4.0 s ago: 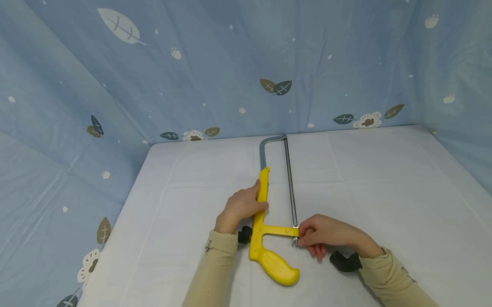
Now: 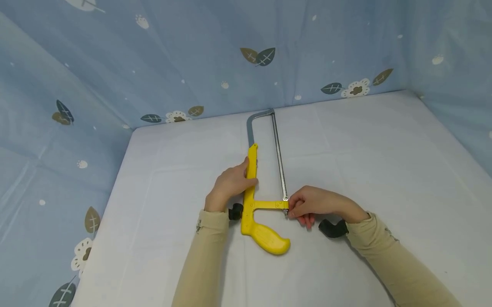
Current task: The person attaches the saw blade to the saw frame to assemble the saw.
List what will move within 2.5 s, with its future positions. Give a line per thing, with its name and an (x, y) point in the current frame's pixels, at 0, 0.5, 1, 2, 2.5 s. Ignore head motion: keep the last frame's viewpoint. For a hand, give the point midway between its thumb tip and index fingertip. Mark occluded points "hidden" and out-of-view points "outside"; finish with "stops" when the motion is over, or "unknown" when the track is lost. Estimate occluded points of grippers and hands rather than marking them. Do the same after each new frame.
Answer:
right hand: (289, 220) (289, 219) (287, 219) (290, 216) (297, 180)

